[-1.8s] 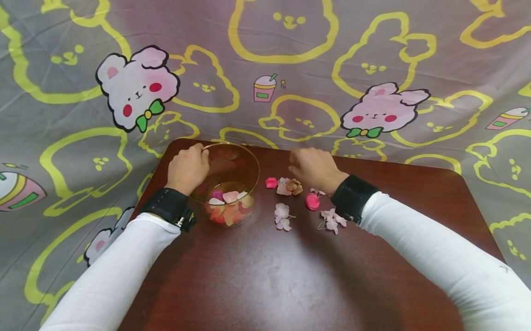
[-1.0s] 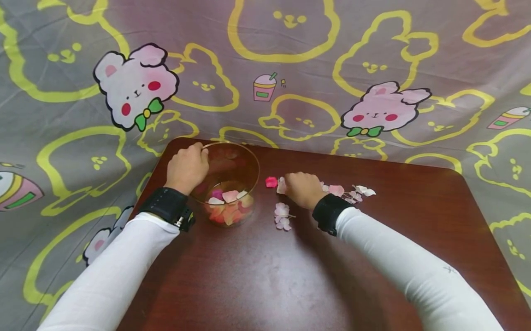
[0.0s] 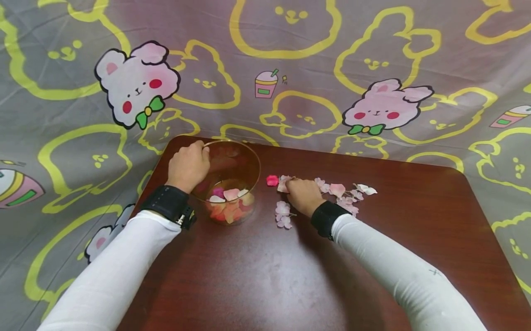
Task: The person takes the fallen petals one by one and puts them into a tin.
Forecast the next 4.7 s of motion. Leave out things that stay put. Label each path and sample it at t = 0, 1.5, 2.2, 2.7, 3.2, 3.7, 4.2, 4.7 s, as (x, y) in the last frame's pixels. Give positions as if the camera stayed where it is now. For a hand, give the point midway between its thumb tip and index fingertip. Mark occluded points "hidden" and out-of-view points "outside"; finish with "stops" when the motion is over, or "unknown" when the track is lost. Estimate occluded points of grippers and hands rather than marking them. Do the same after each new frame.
pale pink petal: (283, 188) (293, 169) (282, 164) (273, 157) (256, 161) (245, 179) hidden hidden
right hand: (278, 191) (288, 173) (280, 171) (271, 164) (258, 166) (247, 176) (250, 172) (267, 165)

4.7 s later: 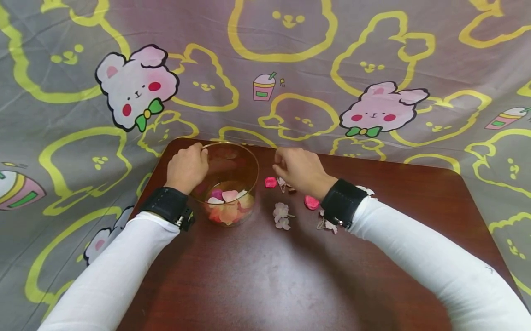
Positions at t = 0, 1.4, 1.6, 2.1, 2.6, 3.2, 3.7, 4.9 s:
peach petal: (291, 188) (291, 184) (291, 184) (293, 183) (293, 182) (289, 174) (274, 162) (237, 182)
right hand: (265, 166) (280, 188) (281, 187) (281, 186) (281, 183) (279, 175) (267, 165) (236, 183)

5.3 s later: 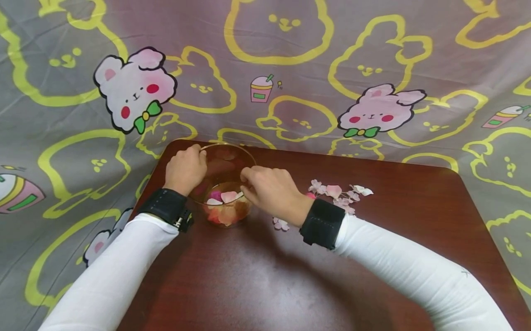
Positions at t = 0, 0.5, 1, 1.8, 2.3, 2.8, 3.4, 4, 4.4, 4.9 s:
pink and white petal: (334, 191) (334, 191) (334, 191) (334, 191) (334, 191) (332, 191) (333, 188) (327, 179) (313, 175) (286, 174)
right hand: (235, 184) (259, 171) (288, 171) (319, 177) (320, 185) (318, 192) (320, 190) (312, 179) (300, 177) (274, 178)

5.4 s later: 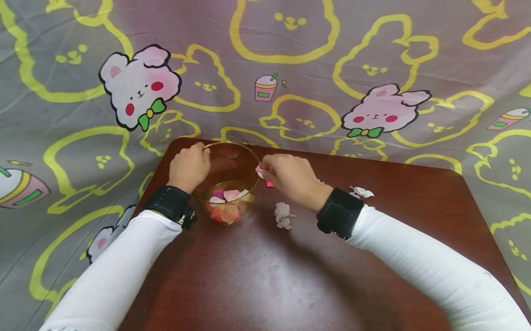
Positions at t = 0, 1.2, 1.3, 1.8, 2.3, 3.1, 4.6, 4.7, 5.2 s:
pink and white petal: (261, 171) (241, 178) (241, 178) (240, 184) (240, 190) stops
hot pink petal with pale blossom: (313, 200) (313, 200) (313, 200) (313, 200) (313, 200) (311, 199) (300, 184) (300, 182) (293, 174)
right hand: (250, 174) (234, 177) (233, 177) (235, 180) (264, 166) (295, 188) (289, 183) (286, 182) (279, 175)

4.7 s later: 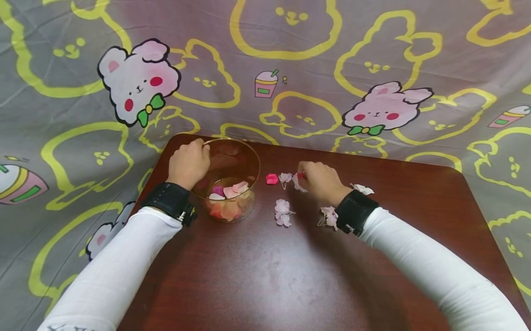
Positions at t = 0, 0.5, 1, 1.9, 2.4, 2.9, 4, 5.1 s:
hot pink petal with pale blossom: (300, 179) (293, 172) (281, 169) (260, 163) (251, 161) (238, 160) (234, 180) (235, 189)
right hand: (287, 179) (279, 173) (268, 167) (247, 160) (242, 162) (229, 159) (220, 169) (246, 156)

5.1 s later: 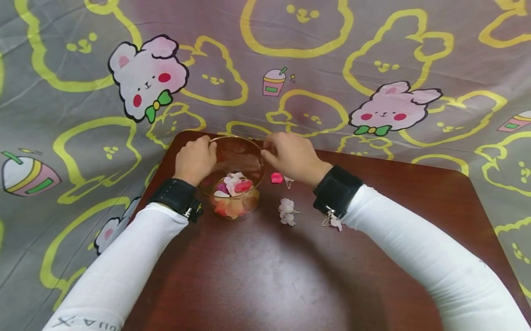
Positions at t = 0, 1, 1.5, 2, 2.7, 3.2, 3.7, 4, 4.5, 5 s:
pale pink blossom sprig: (360, 194) (360, 194) (360, 194) (362, 193) (358, 186) (351, 182) (342, 176) (341, 171) (332, 172) (321, 172)
left hand: (202, 147) (203, 147) (203, 147) (203, 147) (203, 147) (203, 147) (214, 144) stops
right hand: (253, 153) (317, 164) (338, 169) (355, 186) (355, 183) (346, 180) (339, 173) (337, 166) (324, 161) (313, 160)

